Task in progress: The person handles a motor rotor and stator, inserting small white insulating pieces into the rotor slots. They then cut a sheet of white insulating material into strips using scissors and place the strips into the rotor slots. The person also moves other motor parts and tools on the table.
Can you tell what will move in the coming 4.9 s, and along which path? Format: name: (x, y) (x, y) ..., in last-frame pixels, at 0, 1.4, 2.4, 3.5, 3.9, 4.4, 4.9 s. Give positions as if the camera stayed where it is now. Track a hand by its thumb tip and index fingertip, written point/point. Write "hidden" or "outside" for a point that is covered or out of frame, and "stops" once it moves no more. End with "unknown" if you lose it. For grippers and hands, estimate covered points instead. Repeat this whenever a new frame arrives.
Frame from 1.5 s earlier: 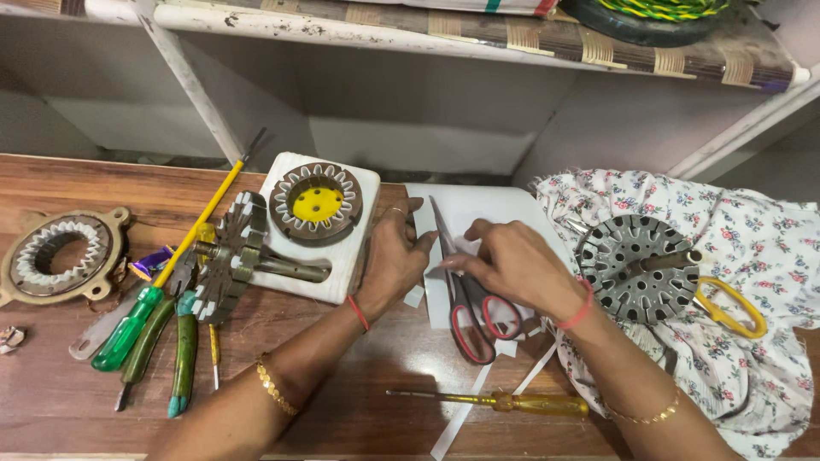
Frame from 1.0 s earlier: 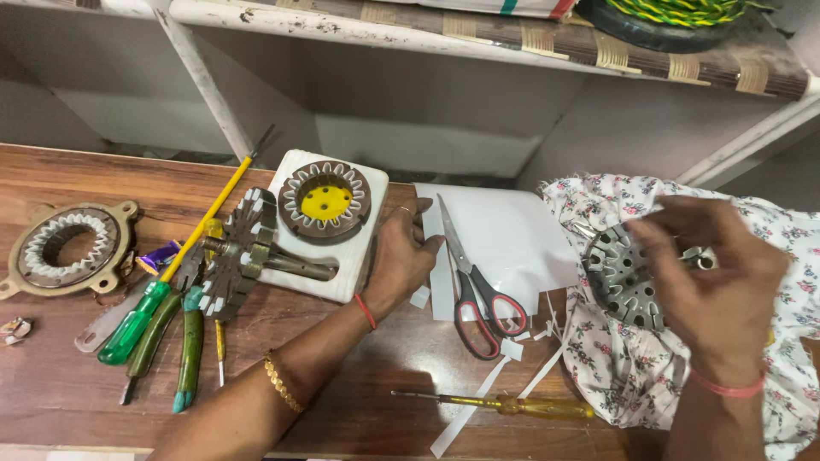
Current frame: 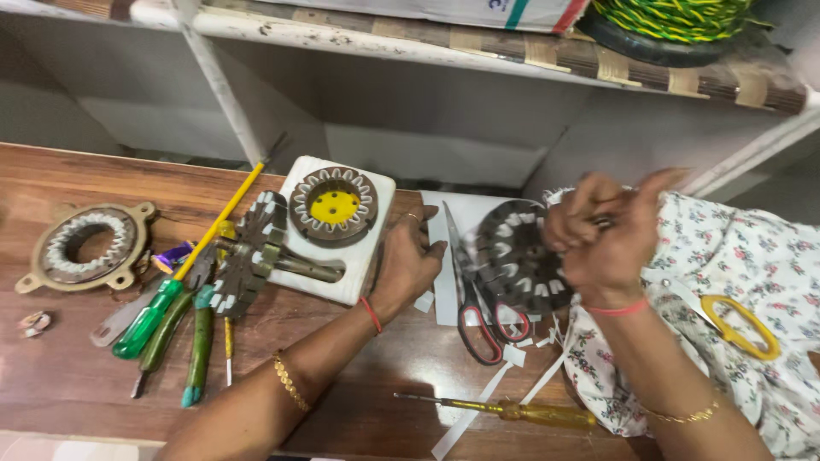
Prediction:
dark slotted rotor with shaft and white inner inserts: (528, 256) (485, 267) (481, 263) (661, 255) (682, 259) stops
red and black handled scissors: (477, 305) (477, 305) (477, 305) (477, 305) (461, 299) (460, 292) (453, 296)
left hand: (438, 247)/(432, 213) (441, 266)/(441, 267) (431, 248)/(442, 231) (451, 256)/(431, 213) (445, 254)/(431, 216) (448, 258)/(440, 225) (452, 259)/(443, 223)
right hand: (684, 177)/(595, 235) (560, 227)/(478, 230) (534, 209)/(505, 242) (662, 209)/(689, 201) (476, 336)/(499, 297) (479, 313)/(492, 296) (509, 279)/(485, 279)

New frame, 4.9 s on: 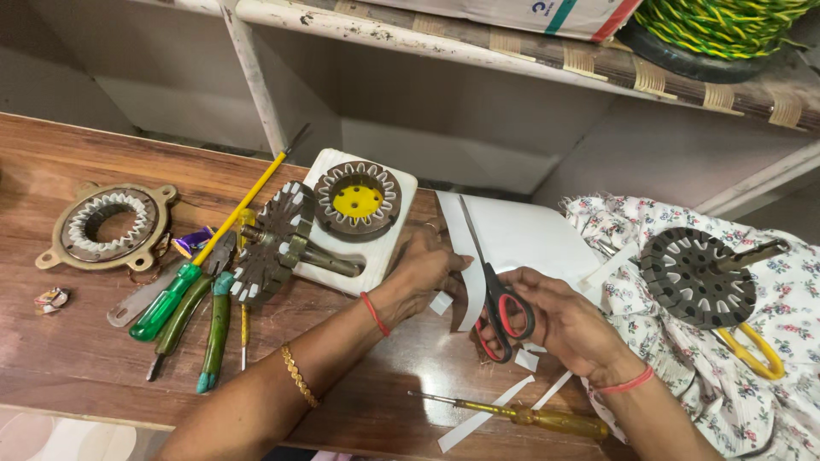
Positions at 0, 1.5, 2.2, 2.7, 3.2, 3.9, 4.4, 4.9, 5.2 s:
slotted rotor with shaft and white rim inserts: (274, 241) (284, 233) (279, 235) (278, 234) (283, 230) (236, 256) (181, 172) (170, 152) (203, 148)
red and black handled scissors: (495, 295) (514, 288) (511, 290) (512, 289) (507, 278) (514, 287) (507, 281) (492, 273) (502, 275)
left hand: (469, 259)/(461, 223) (304, 272)/(272, 236) (286, 281)/(268, 268) (284, 270)/(264, 276) (289, 263)/(273, 253) (243, 273)/(202, 287) (174, 171)/(140, 189) (158, 159)/(145, 142) (175, 148)/(171, 136)
right hand: (527, 283)/(501, 281) (508, 301)/(498, 307) (506, 302)/(497, 310) (504, 300)/(496, 310) (502, 299)/(493, 309) (501, 300)/(490, 306) (504, 299)/(488, 309) (500, 297)/(485, 303) (504, 297)/(491, 307)

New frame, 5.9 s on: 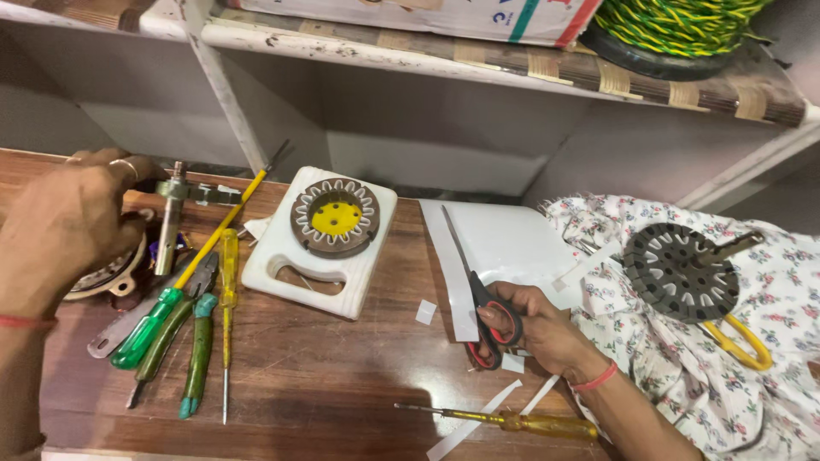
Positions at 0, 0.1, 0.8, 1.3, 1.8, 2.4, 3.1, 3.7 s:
dark slotted rotor with shaft and white inner inserts: (683, 271) (683, 271) (683, 271) (664, 265) (434, 238) (330, 213) stops
red and black handled scissors: (482, 301) (489, 302) (476, 344) (476, 344) (476, 344) (476, 344) (493, 345) (492, 326)
left hand: (139, 220)/(154, 169) (178, 220)/(185, 173) (478, 289)/(476, 262) (475, 295)/(473, 261) (486, 319)/(479, 301) (494, 320)/(492, 289) (488, 313)/(482, 266) (476, 281)/(440, 228)
right hand: (483, 311)/(475, 320) (485, 311)/(477, 320) (746, 249)/(814, 245) (708, 239)/(705, 245) (466, 198)/(459, 187) (313, 163)/(330, 173) (498, 360)/(501, 310) (486, 365)/(504, 325)

